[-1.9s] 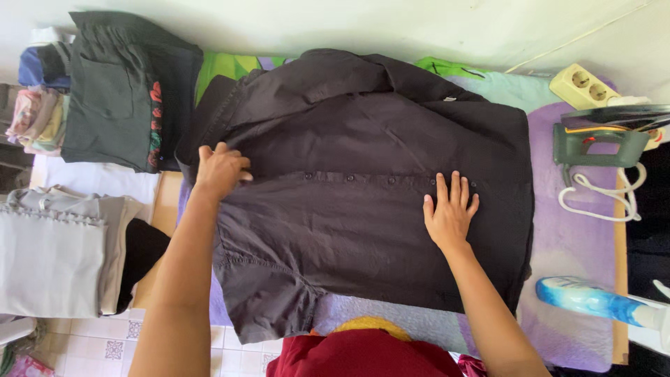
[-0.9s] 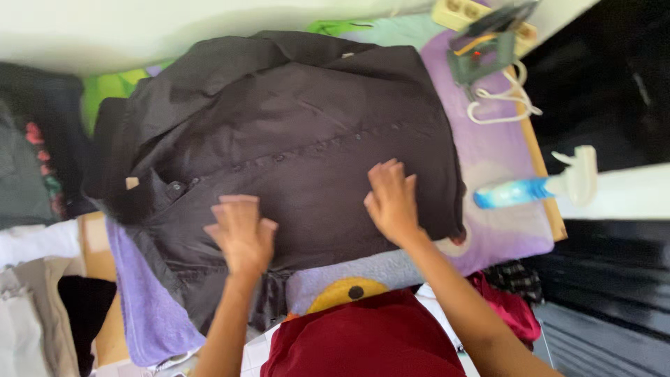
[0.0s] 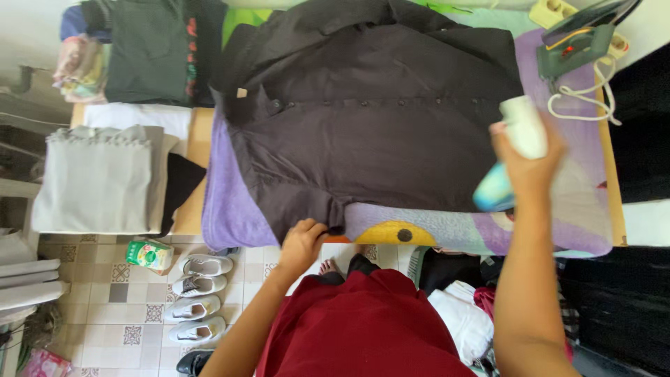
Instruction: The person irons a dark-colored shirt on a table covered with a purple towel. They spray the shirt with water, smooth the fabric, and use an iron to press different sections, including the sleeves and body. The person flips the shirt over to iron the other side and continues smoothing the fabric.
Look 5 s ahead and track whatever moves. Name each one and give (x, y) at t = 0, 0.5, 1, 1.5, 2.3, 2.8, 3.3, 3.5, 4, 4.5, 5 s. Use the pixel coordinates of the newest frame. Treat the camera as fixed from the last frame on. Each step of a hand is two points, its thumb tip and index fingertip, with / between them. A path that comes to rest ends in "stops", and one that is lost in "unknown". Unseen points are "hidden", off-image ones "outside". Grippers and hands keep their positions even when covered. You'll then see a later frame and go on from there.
blue and white spray bottle: (513, 157) (396, 237) (487, 250) (583, 251) (639, 176) stops
gray-green clothes iron: (578, 44) (578, 44) (578, 44) (578, 44) (578, 44) (588, 37) (457, 139) (471, 153) (472, 182) (489, 165) (429, 180)
left hand: (326, 235)/(325, 229) (338, 277)/(344, 270) (358, 274)/(364, 265) (425, 236)/(431, 229) (470, 165)/(473, 157) (375, 175)/(370, 165) (340, 200)/(342, 187) (333, 207)/(338, 195) stops
right hand: (494, 130)/(515, 123) (350, 207)/(358, 202) (466, 207)/(474, 199) (592, 196)/(597, 190) (523, 146)/(549, 116) (574, 61)/(606, 49) (447, 137)/(458, 124) (450, 157)/(463, 146) (449, 195)/(457, 186) (459, 163)/(477, 156) (406, 194)/(415, 180)

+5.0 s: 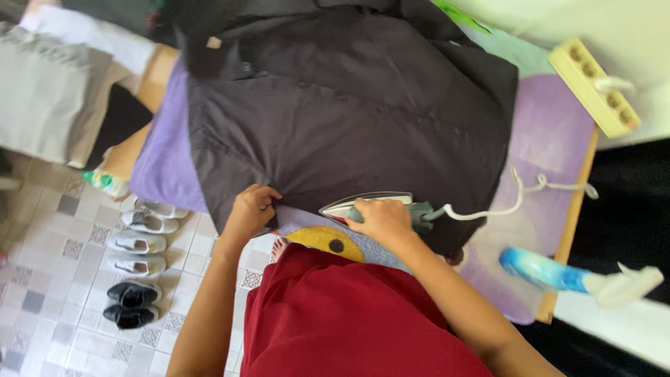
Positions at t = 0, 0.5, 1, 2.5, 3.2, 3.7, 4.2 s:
gray-green clothes iron: (377, 213) (335, 207) (415, 187) (217, 109) (217, 130) (224, 140) (236, 147)
left hand: (268, 208)/(277, 196) (272, 199)/(263, 186) (193, 156)/(183, 159) (198, 157)/(193, 161) (207, 171)/(190, 179) (209, 177)/(191, 184) (205, 176)/(185, 182)
right hand: (346, 222)/(361, 210) (305, 211)/(320, 201) (393, 170)/(417, 165) (186, 103)/(205, 94) (187, 135)/(204, 121) (195, 151)/(210, 135) (208, 148)/(225, 133)

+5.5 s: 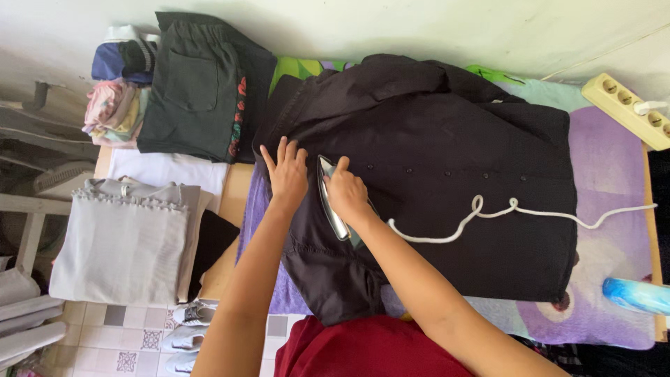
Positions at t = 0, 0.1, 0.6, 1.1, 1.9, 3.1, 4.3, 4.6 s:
gray-green clothes iron: (341, 201) (339, 201) (348, 221) (361, 210) (400, 196) (450, 206) (489, 224) (509, 244)
left hand: (303, 167)/(303, 154) (301, 177)/(302, 159) (290, 225)/(277, 206) (289, 226)/(272, 207) (290, 223)/(275, 203) (363, 224)/(362, 207) (403, 237)/(408, 217) (410, 237)/(415, 217)
right hand: (326, 179)/(341, 172) (323, 180)/(340, 169) (333, 203)/(348, 188) (348, 185)/(365, 175) (391, 173)/(408, 167) (446, 181)/(467, 178) (489, 199)/(508, 195) (508, 220)/(527, 217)

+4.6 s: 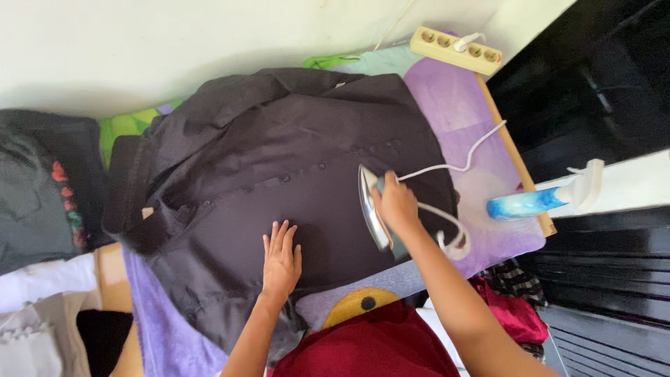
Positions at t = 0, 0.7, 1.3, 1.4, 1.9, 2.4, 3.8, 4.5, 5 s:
gray-green clothes iron: (383, 210) (408, 190) (427, 171) (430, 176) (444, 195) (447, 170) (456, 188) (488, 104) (481, 107)
left hand: (298, 247)/(293, 227) (332, 225)/(326, 205) (357, 213)/(353, 194) (358, 213)/(353, 193) (362, 211)/(357, 190) (377, 209)/(372, 188) (379, 216)/(374, 194) (333, 240)/(320, 220) (222, 336)/(197, 345)
right hand: (372, 190)/(387, 179) (398, 171)/(412, 157) (419, 147)/(433, 137) (422, 152)/(437, 140) (435, 171)/(449, 160) (440, 144)/(457, 136) (447, 166)/(463, 153) (498, 110)/(523, 103) (429, 266)/(426, 253)

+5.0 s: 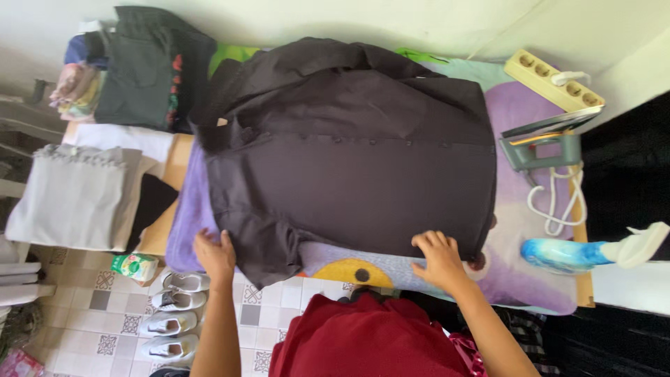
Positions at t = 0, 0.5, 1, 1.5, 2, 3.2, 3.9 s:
dark button-up shirt: (345, 149) (329, 153) (324, 181) (332, 154) (337, 148) (331, 156) (336, 158)
left hand: (226, 232)/(205, 229) (207, 239)/(207, 257) (204, 291)/(208, 301) (215, 169)/(224, 173) (199, 193)/(195, 197) (232, 187)/(228, 175) (321, 184)/(322, 178)
right hand: (417, 255)/(419, 241) (449, 254)/(443, 248) (454, 299)/(450, 293) (459, 205)/(467, 203) (474, 212)/(481, 218) (464, 199)/(469, 202) (415, 192)/(427, 178)

